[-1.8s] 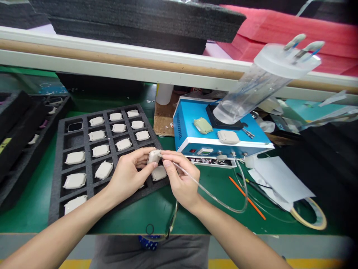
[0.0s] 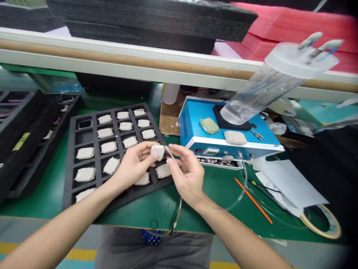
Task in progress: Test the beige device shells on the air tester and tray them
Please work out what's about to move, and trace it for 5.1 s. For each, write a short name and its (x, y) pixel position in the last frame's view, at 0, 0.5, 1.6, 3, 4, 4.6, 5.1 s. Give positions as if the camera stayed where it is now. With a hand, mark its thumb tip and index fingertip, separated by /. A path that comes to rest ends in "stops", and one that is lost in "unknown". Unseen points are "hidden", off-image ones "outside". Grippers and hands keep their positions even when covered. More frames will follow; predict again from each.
beige device shell: (158, 152) (152, 164) (82, 155) hidden hidden hidden hidden
beige device shell: hidden hidden hidden (113, 179) (117, 166) (123, 170) (115, 172)
beige device shell: (85, 153) (85, 153) hidden (94, 185) (97, 157) stops
clear air tube: (227, 208) (222, 221) (202, 237) (217, 240) (217, 240) (217, 240) outside
left hand: (164, 155)/(162, 148) (161, 171)/(157, 159) (93, 163)/(91, 160) (112, 181)/(107, 178) (118, 155)/(120, 158) unknown
right hand: (169, 160)/(171, 148) (160, 167)/(155, 166) (126, 173)/(131, 174) (129, 176)/(128, 181) (131, 170)/(128, 173) (120, 176)/(127, 170) (159, 179)/(154, 178)

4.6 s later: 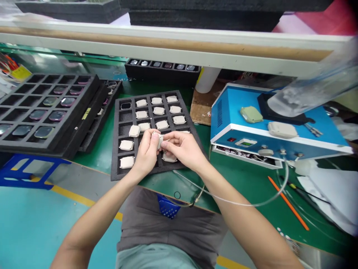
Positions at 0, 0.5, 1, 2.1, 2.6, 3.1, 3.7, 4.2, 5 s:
beige device shell: (159, 140) (154, 140) (132, 117) (170, 140) (171, 140) (171, 140) (171, 140) (173, 137) (172, 137)
clear air tube: (243, 205) (250, 250) (273, 256) (230, 162) (229, 161) (227, 160) (228, 160) (244, 158) (245, 157)
right hand: (158, 144)/(161, 142) (193, 150)/(185, 152) (224, 248)/(202, 265) (183, 143)/(181, 142) (183, 143)/(181, 141) (184, 143)/(181, 141) (183, 143)/(180, 142) (183, 139)/(179, 139) (183, 139)/(179, 139)

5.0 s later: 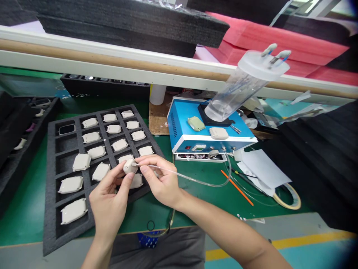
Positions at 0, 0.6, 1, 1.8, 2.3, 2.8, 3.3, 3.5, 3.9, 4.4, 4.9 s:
beige device shell: (130, 167) (131, 166) (131, 166) (130, 166) (110, 171) (193, 189) (193, 204) (191, 198) (187, 204) (183, 205) (184, 207)
clear air tube: (199, 182) (199, 181) (199, 181) (199, 181) (271, 256) (263, 198) stops
orange stick tool: (237, 188) (237, 188) (237, 188) (237, 188) (237, 188) (238, 182) (240, 176) (259, 177) (219, 208) (215, 209) (215, 210)
left hand: (134, 172)/(126, 161) (134, 172)/(126, 161) (134, 173)/(125, 161) (134, 172)/(125, 161) (116, 162)/(114, 156) (199, 187)/(191, 176) (189, 194)/(193, 186) (181, 184)/(197, 184) (172, 189)/(199, 194) (168, 190)/(196, 197) (173, 189)/(197, 198)
right hand: (142, 167)/(138, 168) (142, 167)/(137, 168) (142, 167)/(138, 168) (142, 168)/(138, 169) (173, 262)/(162, 237) (235, 177)/(231, 176) (248, 178)/(241, 178) (261, 181)/(256, 181) (222, 210)/(219, 215) (215, 210)/(211, 215) (214, 211)/(209, 215)

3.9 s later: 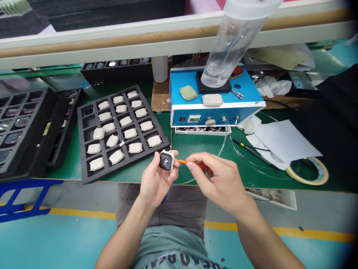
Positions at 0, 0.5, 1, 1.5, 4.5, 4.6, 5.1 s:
beige device shell: (99, 134) (99, 134) (99, 134) (99, 134) hidden (98, 137) (114, 130)
orange stick tool: (193, 164) (190, 165) (191, 167) (196, 166) (243, 165) stops
left hand: (158, 151)/(176, 153) (156, 153)/(174, 155) (158, 151)/(175, 156) (164, 150)/(179, 156) (110, 143)/(112, 141) (100, 138)/(98, 134) (108, 132)/(109, 127)

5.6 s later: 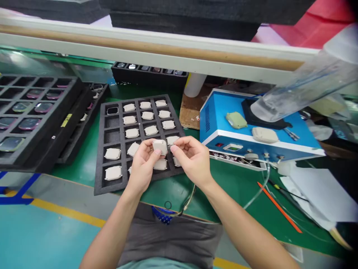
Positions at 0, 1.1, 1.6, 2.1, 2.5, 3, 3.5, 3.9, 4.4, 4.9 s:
beige device shell: (160, 147) (158, 152) (148, 151) (149, 151) (165, 150) (168, 149) stops
clear air tube: (249, 203) (249, 203) (249, 203) (230, 218) (228, 196) (234, 177) stops
left hand: (163, 148)/(158, 142) (162, 151)/(164, 148) (158, 152)/(153, 145) (158, 150)/(151, 143) (164, 152)/(161, 141) (171, 155)/(169, 145) stops
right hand: (171, 146)/(174, 145) (156, 159)/(164, 150) (286, 191)/(305, 188) (190, 212)/(170, 223) (184, 154)/(180, 151) stops

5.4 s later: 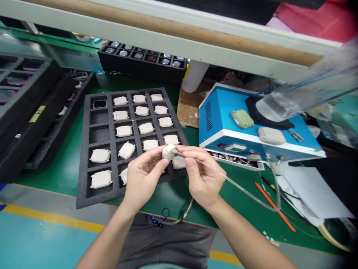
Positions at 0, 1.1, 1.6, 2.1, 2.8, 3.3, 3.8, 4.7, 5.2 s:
beige device shell: (168, 152) (173, 148) (173, 147) (173, 148) (172, 148) (172, 148) (171, 150) (102, 133) hidden
clear air tube: (244, 190) (249, 192) (249, 191) (248, 191) (249, 193) (249, 193) (248, 195) (245, 195) (234, 189)
left hand: (172, 158)/(171, 147) (172, 156)/(165, 142) (173, 155)/(165, 142) (173, 156)/(166, 143) (174, 157)/(167, 144) (174, 156)/(167, 144) (175, 157)/(169, 146) (96, 134)/(104, 127) (95, 110)/(100, 104)
right hand: (188, 159)/(182, 156) (191, 154)/(184, 153) (190, 154)/(184, 152) (189, 154)/(183, 152) (189, 155)/(182, 153) (188, 155)/(182, 154) (188, 156)/(181, 155) (194, 164)/(189, 162) (186, 163)/(183, 162)

